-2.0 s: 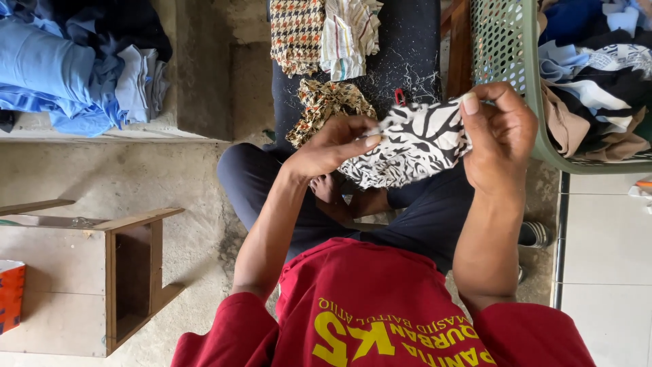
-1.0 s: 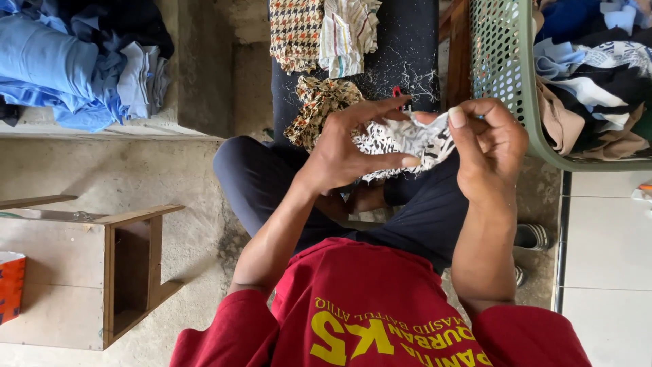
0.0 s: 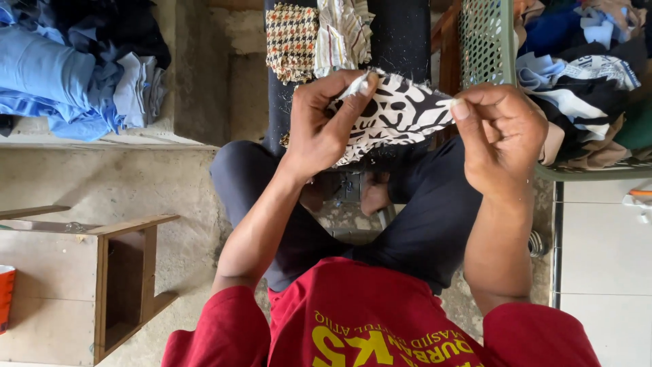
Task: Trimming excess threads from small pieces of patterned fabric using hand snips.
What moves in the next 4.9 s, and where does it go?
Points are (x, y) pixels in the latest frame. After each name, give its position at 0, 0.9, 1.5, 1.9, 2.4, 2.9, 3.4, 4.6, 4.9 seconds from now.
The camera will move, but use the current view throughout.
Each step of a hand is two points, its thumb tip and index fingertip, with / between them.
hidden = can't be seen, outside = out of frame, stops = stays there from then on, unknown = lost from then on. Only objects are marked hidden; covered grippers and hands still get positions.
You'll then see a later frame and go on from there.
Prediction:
black-and-white patterned fabric piece: (389, 114) (369, 82) (372, 87) (369, 87) (362, 77) (367, 77) (368, 75) (374, 87) (359, 83)
left hand: (372, 85)/(372, 109) (368, 29)/(366, 53) (385, 62)/(384, 66) (382, 62)/(381, 64) (375, 45)/(374, 43) (373, 39)/(365, 44) (360, 29)/(360, 35) (385, 56)/(391, 57) (385, 59)/(385, 56)
right hand: (457, 101)/(458, 102) (412, 56)/(414, 52) (410, 52)/(408, 57) (415, 58)/(407, 58) (389, 82)/(389, 79) (400, 80)/(400, 72) (400, 72)/(400, 68) (408, 80)/(402, 83) (376, 88)/(388, 76)

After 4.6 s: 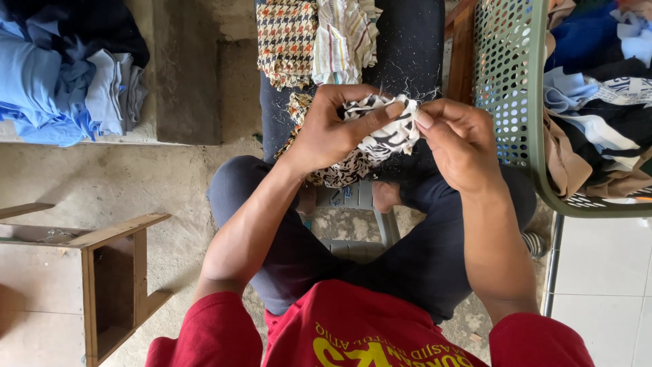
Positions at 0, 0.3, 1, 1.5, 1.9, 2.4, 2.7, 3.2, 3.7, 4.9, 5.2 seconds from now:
black-and-white patterned fabric piece: (382, 133) (364, 129) (375, 126) (377, 127) (376, 129) (381, 144) (382, 147) (381, 148) (377, 147) (377, 150) (373, 176)
left hand: (398, 110)/(405, 109) (397, 110)/(398, 103) (397, 105)/(397, 104) (397, 108)/(400, 105) (400, 118)/(401, 113) (402, 139)/(400, 138) (404, 147)/(400, 149) (393, 154)/(383, 157) (402, 152)/(363, 157) (394, 157)/(384, 162) (391, 193)/(388, 190)
right hand: (421, 120)/(414, 122) (384, 132)/(399, 118) (410, 119)/(406, 119) (411, 108)/(408, 111) (421, 107)/(417, 111) (425, 104)/(421, 113) (428, 101)/(423, 111) (445, 91)/(438, 106) (455, 97)/(439, 86) (422, 107)/(418, 119) (506, 67)/(501, 77)

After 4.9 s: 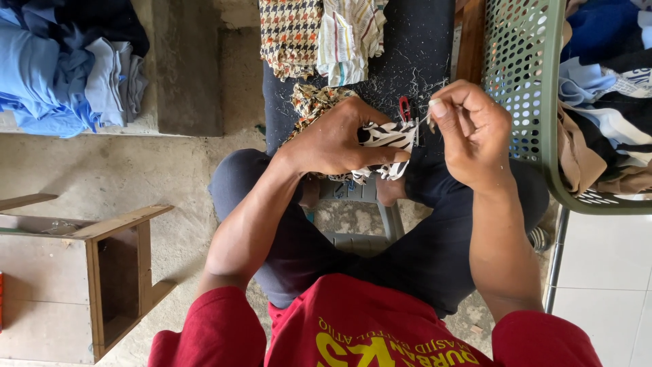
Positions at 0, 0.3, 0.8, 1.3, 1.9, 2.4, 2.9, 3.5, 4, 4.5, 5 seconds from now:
black-and-white patterned fabric piece: (387, 145) (382, 171) (388, 142) (390, 147) (390, 157) (380, 131) (378, 126) (388, 142) (383, 136) (391, 142) (388, 138)
left hand: (405, 152)/(395, 157) (400, 189)/(398, 186) (413, 148)/(386, 158) (408, 154)/(385, 163) (400, 173)/(383, 174) (408, 134)/(352, 136) (404, 122)/(381, 136) (407, 146)/(383, 154) (414, 135)/(385, 149) (406, 145)/(384, 154) (414, 144)/(364, 148)
right hand: (435, 100)/(430, 112) (526, 57)/(519, 68) (412, 137)/(409, 106) (439, 101)/(433, 112) (530, 80)/(530, 85) (483, 84)/(511, 45) (408, 113)/(409, 114) (457, 89)/(447, 101) (417, 116)/(417, 121) (465, 88)/(461, 97) (425, 125)/(417, 91)

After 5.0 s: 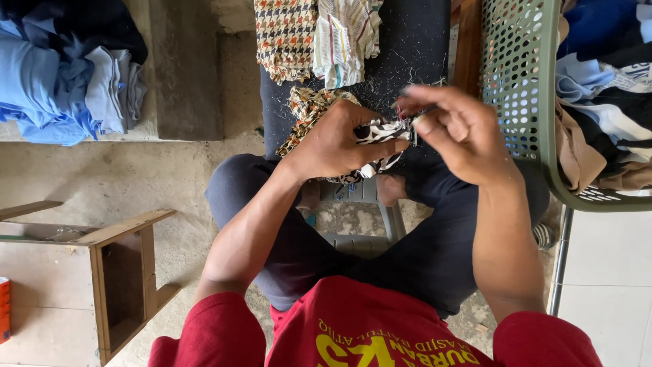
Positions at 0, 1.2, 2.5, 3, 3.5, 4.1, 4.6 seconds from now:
black-and-white patterned fabric piece: (381, 141) (368, 141) (376, 123) (357, 116) (345, 119) (333, 111) (343, 109)
black metal thread snips: (415, 136) (415, 136) (415, 136) (415, 136) (419, 120) (423, 109) (421, 111)
left hand: (407, 146)/(357, 151) (392, 149)/(345, 152) (366, 90)/(357, 101) (388, 110)/(356, 90) (372, 110)/(329, 86) (368, 97)/(314, 73) (381, 90)/(335, 64)
right hand: (418, 126)/(409, 92) (509, 80)/(511, 90) (444, 118)/(448, 132) (432, 82)/(410, 102) (410, 129)/(420, 128) (424, 106)/(423, 118) (387, 128)/(386, 97)

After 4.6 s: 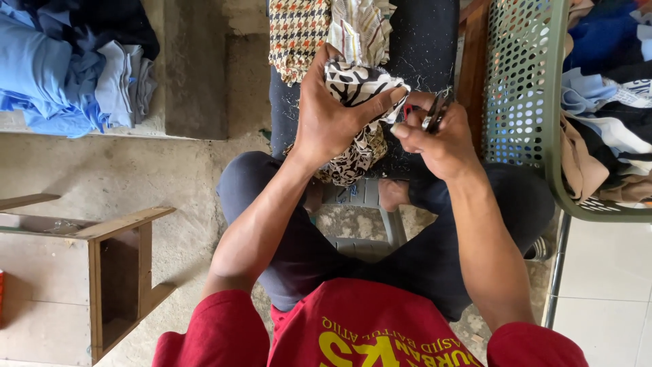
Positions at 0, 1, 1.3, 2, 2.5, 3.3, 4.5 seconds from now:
black-and-white patterned fabric piece: (361, 107) (363, 110) (361, 110) (368, 111) (378, 121) (423, 106) (415, 88)
black metal thread snips: (436, 112) (423, 123) (446, 117) (447, 122) (477, 121) (580, 95) hidden
left hand: (399, 89)/(355, 64) (398, 93)/(356, 68) (393, 90)/(327, 43) (401, 98)/(361, 74) (399, 107)/(373, 76) (489, 101)/(434, 62) (455, 88)/(385, 57)
right hand: (398, 130)/(398, 100) (378, 130)/(392, 141) (402, 126)/(403, 119) (398, 135)/(413, 112) (429, 119)/(429, 127) (506, 84)/(498, 87) (488, 106)/(478, 83)

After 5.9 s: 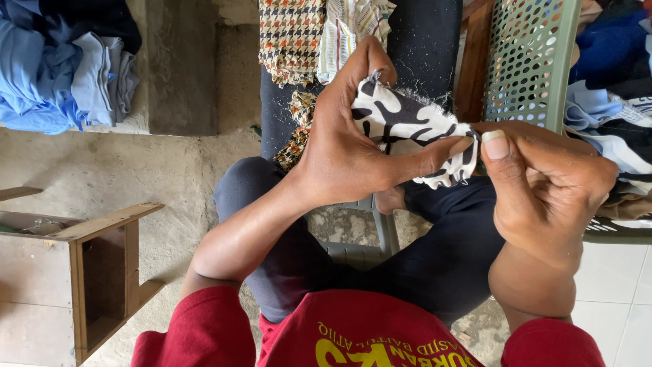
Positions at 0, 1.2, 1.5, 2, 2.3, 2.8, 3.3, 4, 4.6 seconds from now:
black-and-white patterned fabric piece: (416, 131) (417, 133) (417, 135) (419, 138) (422, 142) (421, 142) (421, 143) stops
left hand: (458, 140)/(382, 102) (462, 147)/(390, 108) (459, 148)/(394, 107) (460, 152)/(392, 109) (460, 158)/(399, 112) (459, 158)/(398, 112) (460, 160)/(402, 121) (464, 165)/(408, 124) (463, 172)/(418, 126)
right hand: (491, 132)/(542, 190) (492, 139)/(512, 188) (487, 138)/(519, 192) (484, 140)/(482, 164) (484, 137)/(505, 183) (481, 144)/(492, 181) (481, 139)/(518, 194) (479, 141)/(515, 192) (474, 143)/(497, 191)

